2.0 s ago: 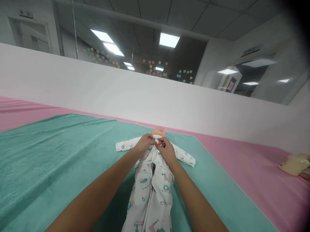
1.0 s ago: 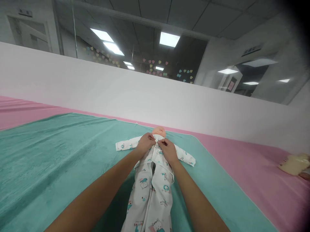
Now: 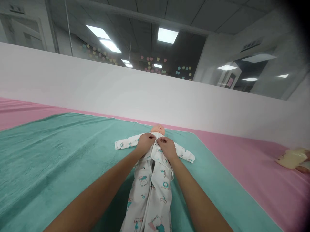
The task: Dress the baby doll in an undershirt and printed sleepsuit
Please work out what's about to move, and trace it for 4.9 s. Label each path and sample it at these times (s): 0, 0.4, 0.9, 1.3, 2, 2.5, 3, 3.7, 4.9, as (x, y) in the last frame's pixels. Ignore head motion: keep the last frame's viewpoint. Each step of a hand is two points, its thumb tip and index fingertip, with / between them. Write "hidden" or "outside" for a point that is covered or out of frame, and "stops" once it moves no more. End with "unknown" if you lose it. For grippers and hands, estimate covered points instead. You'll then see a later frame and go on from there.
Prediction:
right hand: (159, 141)/(158, 141) (159, 141)/(158, 141) (159, 141)/(158, 142) (159, 141)/(158, 142) (158, 141)/(158, 142) (158, 141)/(158, 142) (160, 140)/(158, 141) (157, 141)/(160, 146) (158, 146)/(164, 149)

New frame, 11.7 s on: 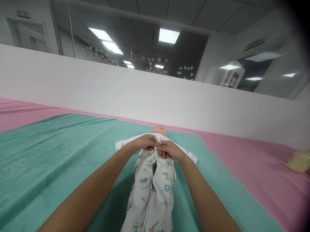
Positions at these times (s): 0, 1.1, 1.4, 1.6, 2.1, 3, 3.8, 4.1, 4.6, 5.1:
white sleepsuit with teal print: (155, 158) (156, 158) (156, 158) (156, 158) (156, 158) (155, 158) (155, 157) (156, 157) (157, 161) (164, 166)
left hand: (160, 145)/(158, 145) (160, 145)/(158, 146) (160, 145)/(158, 146) (160, 145)/(157, 146) (160, 145)/(157, 146) (159, 151)/(159, 148) (139, 142)/(135, 140) (124, 145)/(121, 146) (139, 181)/(140, 173) (138, 215)/(126, 219)
right hand: (158, 147)/(159, 149) (159, 147)/(159, 150) (159, 147)/(159, 150) (159, 146)/(160, 150) (159, 145)/(160, 149) (167, 139)/(169, 145) (175, 144)/(173, 150) (193, 155)/(192, 160) (172, 170)/(175, 178) (158, 229)/(172, 222)

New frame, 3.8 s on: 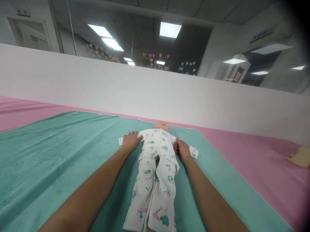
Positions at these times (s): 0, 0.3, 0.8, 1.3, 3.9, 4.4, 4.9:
white sleepsuit with teal print: (158, 151) (159, 151) (159, 153) (167, 157) (176, 172) stops
left hand: (142, 137)/(138, 136) (127, 140)/(124, 141) (143, 173)/(143, 165) (142, 201)/(132, 205) unknown
right hand: (177, 139)/(176, 145) (195, 149)/(194, 154) (174, 163)/(177, 170) (162, 215)/(174, 209) unknown

